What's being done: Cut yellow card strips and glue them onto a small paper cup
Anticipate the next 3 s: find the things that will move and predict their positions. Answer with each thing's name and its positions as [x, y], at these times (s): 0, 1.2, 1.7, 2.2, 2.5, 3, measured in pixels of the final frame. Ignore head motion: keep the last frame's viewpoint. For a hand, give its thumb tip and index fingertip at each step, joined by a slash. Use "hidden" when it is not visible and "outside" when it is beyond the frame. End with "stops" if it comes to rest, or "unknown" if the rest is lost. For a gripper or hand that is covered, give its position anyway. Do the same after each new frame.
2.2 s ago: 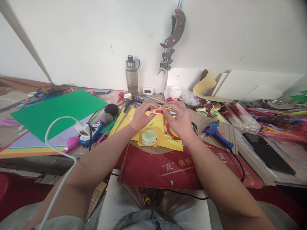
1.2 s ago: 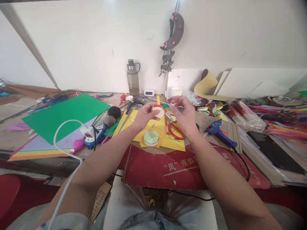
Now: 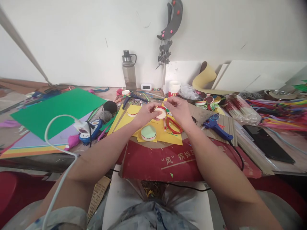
small red and white paper cup base with strips: [160, 112] [155, 107] [155, 105] stops
left hand: [164, 114]/[163, 107] [159, 105]/[156, 103] [157, 103]/[153, 100] stops
right hand: [163, 102]/[164, 105] [171, 95]/[169, 98] [157, 106]/[162, 107] [159, 107]/[160, 109] [159, 107]/[160, 109] [160, 105]/[163, 109]

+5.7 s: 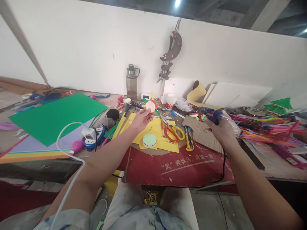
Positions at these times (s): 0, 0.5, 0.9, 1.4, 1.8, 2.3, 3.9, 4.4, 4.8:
blue hot glue gun: [213, 117] [183, 113] [180, 113] [179, 114] [179, 114] [178, 115] hidden [204, 133] [204, 133]
yellow card strip: [152, 96] [143, 100] [136, 102] [137, 104] [137, 104] [137, 105] [150, 95] stops
left hand: [152, 109]/[149, 111] [150, 111]/[150, 106] [148, 110]/[145, 102] [148, 109]/[146, 105] [147, 108]/[145, 105] [146, 108]/[145, 106] [148, 105]/[145, 103] [148, 105]/[146, 105] [147, 107]/[146, 107]
right hand: [204, 118]/[206, 118] [176, 115]/[174, 122] [174, 119]/[175, 130] unknown

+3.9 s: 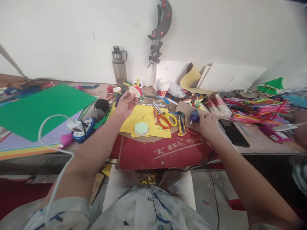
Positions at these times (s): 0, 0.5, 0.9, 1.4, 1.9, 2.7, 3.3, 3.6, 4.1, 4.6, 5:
small red and white paper cup base with strips: [135, 91] [135, 91] [137, 93] [133, 95] [134, 95] [139, 104] [140, 102] [141, 100] [143, 98] stops
yellow card strip: [138, 82] [137, 81] [139, 82] hidden hidden hidden hidden [139, 91] [146, 86] [147, 85] [149, 85]
yellow card strip: hidden hidden hidden hidden [152, 112] [153, 102] [152, 102] [154, 101] [155, 100] stops
left hand: [136, 93]/[133, 92] [137, 94]/[134, 94] [136, 97]/[135, 96] [134, 97]/[134, 96] [136, 97]/[136, 96] [144, 103]/[140, 99] [144, 102]/[140, 98] [144, 101]/[141, 101] [144, 101]/[142, 100] [142, 98]/[139, 100] [144, 100]/[139, 102]

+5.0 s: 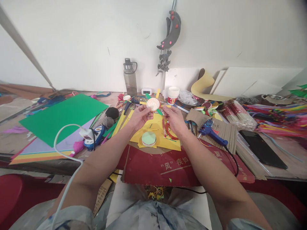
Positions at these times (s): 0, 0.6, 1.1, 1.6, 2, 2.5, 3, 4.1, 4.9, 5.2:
small red and white paper cup base with strips: [153, 104] [153, 104] [156, 105] [153, 112] [152, 110] [146, 103] [146, 104] [153, 113] [159, 117] [158, 117]
blue hot glue gun: [209, 130] [209, 130] [209, 130] [209, 130] [209, 130] [209, 130] [209, 131] hidden [199, 122] [199, 121]
yellow card strip: [158, 93] [155, 92] [157, 93] [148, 102] [143, 103] [136, 100] [137, 103] hidden hidden hidden
yellow card strip: [166, 106] [165, 104] [169, 103] [163, 104] [159, 101] [148, 93] [146, 93] hidden hidden hidden
left hand: [152, 108]/[148, 109] [152, 109]/[149, 109] [152, 108]/[152, 108] [150, 108]/[150, 104] [154, 113]/[150, 111] [147, 105]/[142, 106] [149, 106]/[146, 106] [149, 112]/[152, 112] [152, 115]/[156, 117] [152, 115]/[155, 117]
right hand: [162, 105]/[164, 112] [160, 105]/[160, 110] [155, 110]/[158, 109] [154, 116]/[156, 114] [156, 115]/[158, 112] [194, 118]/[196, 122] [211, 140]/[216, 135] unknown

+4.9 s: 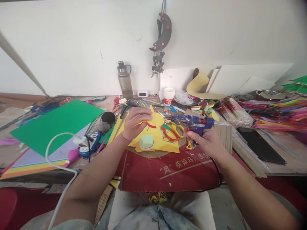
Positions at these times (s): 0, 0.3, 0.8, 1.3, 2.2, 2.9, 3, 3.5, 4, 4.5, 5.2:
small red and white paper cup base with strips: [154, 121] [154, 121] [154, 121] [154, 121] [140, 101] [140, 103] [142, 103] [138, 106] [141, 115] [145, 115] [146, 115]
blue hot glue gun: [195, 123] [195, 123] [194, 123] [204, 126] [214, 129] [214, 132] stops
yellow card strip: hidden hidden hidden hidden [135, 90] [135, 92] [136, 92] [133, 93] [136, 98] [139, 102] [142, 102]
yellow card strip: hidden hidden hidden hidden hidden hidden hidden [150, 127] [162, 109] [161, 111] [161, 112]
left hand: [148, 119]/[151, 120] [147, 118]/[151, 120] [147, 118]/[151, 120] [147, 119]/[151, 120] [142, 104]/[137, 100] [143, 105]/[140, 103] [143, 106]/[141, 104] [142, 106]/[137, 108] [146, 119]/[143, 113] [148, 117]/[146, 113] [149, 117]/[146, 114]

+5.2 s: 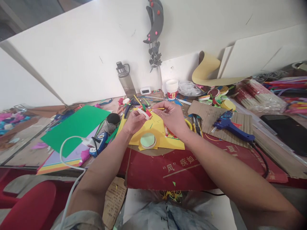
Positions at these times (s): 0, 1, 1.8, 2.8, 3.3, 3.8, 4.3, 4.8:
small red and white paper cup base with strips: [144, 113] [146, 112] [147, 110] [148, 110] [148, 109] [145, 108] [148, 109] [155, 118]
yellow card strip: [138, 100] [141, 98] [144, 97] [146, 96] [146, 96] [146, 95] [143, 99] hidden
yellow card strip: [158, 109] [159, 107] [159, 108] [161, 106] [160, 108] [158, 109] [157, 102] [158, 107]
left hand: [146, 115]/[145, 112] [146, 113]/[147, 111] [149, 111]/[148, 110] [150, 111]/[149, 110] [150, 111]/[150, 110] [147, 109]/[143, 109] [147, 111]/[143, 101] [155, 118]/[154, 106]
right hand: [152, 109]/[151, 110] [152, 107]/[152, 108] [155, 110]/[153, 105] [152, 112]/[154, 109] [150, 112]/[154, 108] [157, 106]/[162, 107] [161, 107]/[168, 106] [158, 116]/[165, 102]

